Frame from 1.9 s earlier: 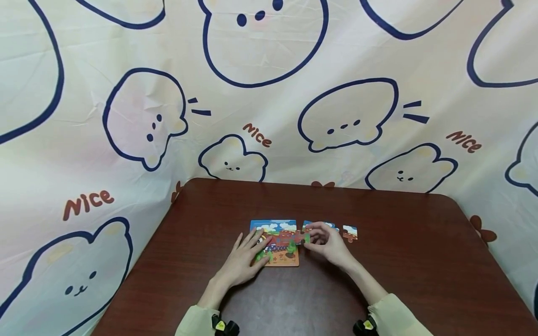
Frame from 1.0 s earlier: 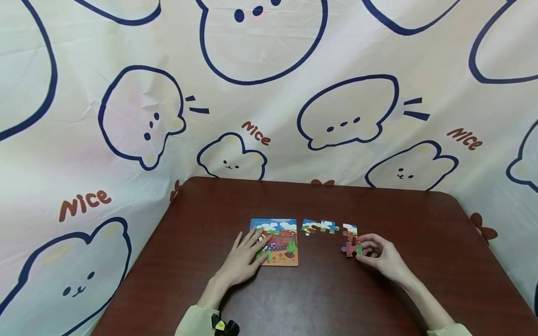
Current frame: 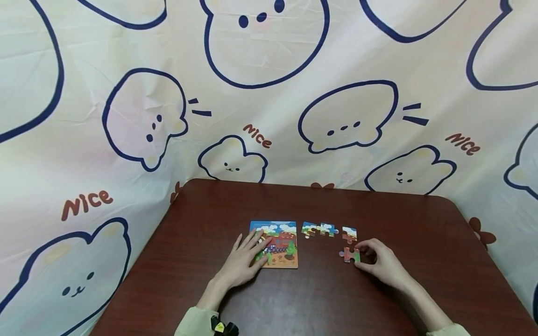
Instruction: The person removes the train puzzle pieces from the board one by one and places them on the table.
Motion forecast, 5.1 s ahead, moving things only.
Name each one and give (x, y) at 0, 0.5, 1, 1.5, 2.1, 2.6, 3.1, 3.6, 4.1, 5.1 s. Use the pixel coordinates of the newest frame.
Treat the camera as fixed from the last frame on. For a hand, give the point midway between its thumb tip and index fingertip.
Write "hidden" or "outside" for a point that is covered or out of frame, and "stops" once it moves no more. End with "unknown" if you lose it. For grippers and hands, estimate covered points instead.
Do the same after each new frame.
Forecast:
right hand: (349, 257) (350, 251) (315, 242) (275, 238) (273, 237) (270, 240) stops

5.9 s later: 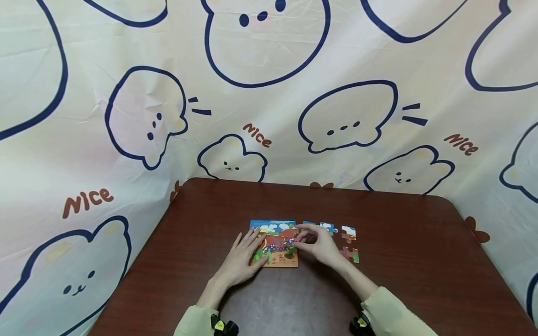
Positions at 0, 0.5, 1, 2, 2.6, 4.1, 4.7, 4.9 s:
red puzzle piece with train wheels: (290, 239) (316, 240) (325, 243) (327, 248) stops
right hand: (289, 235) (314, 238) (323, 243) (326, 249) (328, 236) (265, 233) (262, 235) (259, 239)

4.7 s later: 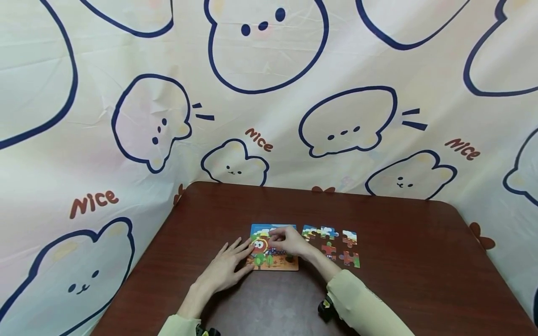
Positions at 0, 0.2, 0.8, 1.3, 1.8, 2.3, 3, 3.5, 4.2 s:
puzzle piece with train face: (261, 245) (261, 244) (261, 244) (262, 244) (262, 243) (261, 243) (260, 242) (261, 243) (268, 234)

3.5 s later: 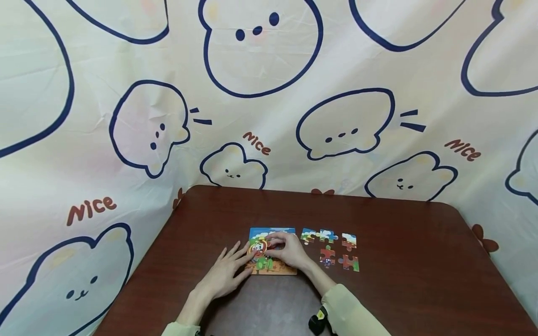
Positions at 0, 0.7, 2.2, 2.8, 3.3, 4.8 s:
puzzle piece with train face: (260, 246) (267, 238) (309, 252) stops
left hand: (250, 260) (249, 260) (249, 259) (249, 260) (253, 260) (261, 272)
right hand: (259, 246) (267, 237) (306, 253) (307, 254) (297, 254) (278, 265)

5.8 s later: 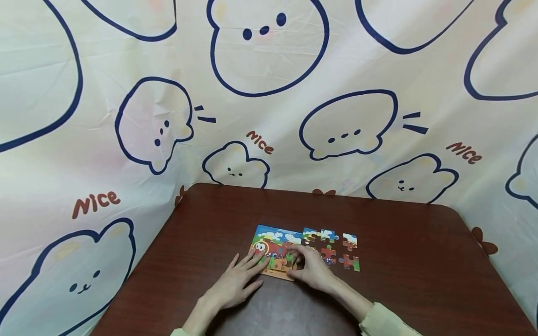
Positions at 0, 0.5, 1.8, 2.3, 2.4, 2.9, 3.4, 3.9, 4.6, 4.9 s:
orange corner puzzle piece with cactus: (290, 263) (288, 261) (332, 267) (351, 279) (352, 280) stops
right hand: (280, 259) (282, 260) (329, 266) (348, 280) (349, 282) (349, 287) (344, 267) (316, 258) (285, 256) (280, 260)

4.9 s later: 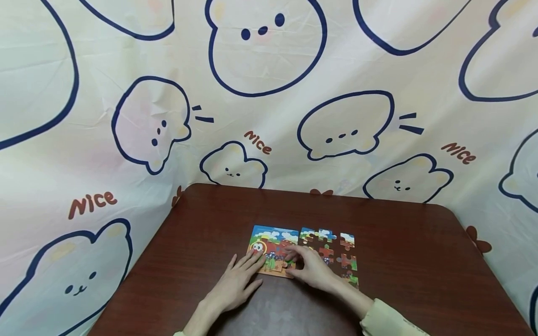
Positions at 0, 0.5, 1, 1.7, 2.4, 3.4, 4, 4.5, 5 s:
orange and green edge puzzle piece: (275, 265) (275, 265) (275, 264) (276, 261) (307, 259) (325, 276) stops
right hand: (278, 260) (273, 258) (270, 260) (274, 256) (303, 256) (321, 273) (324, 276) (322, 270) (312, 255)

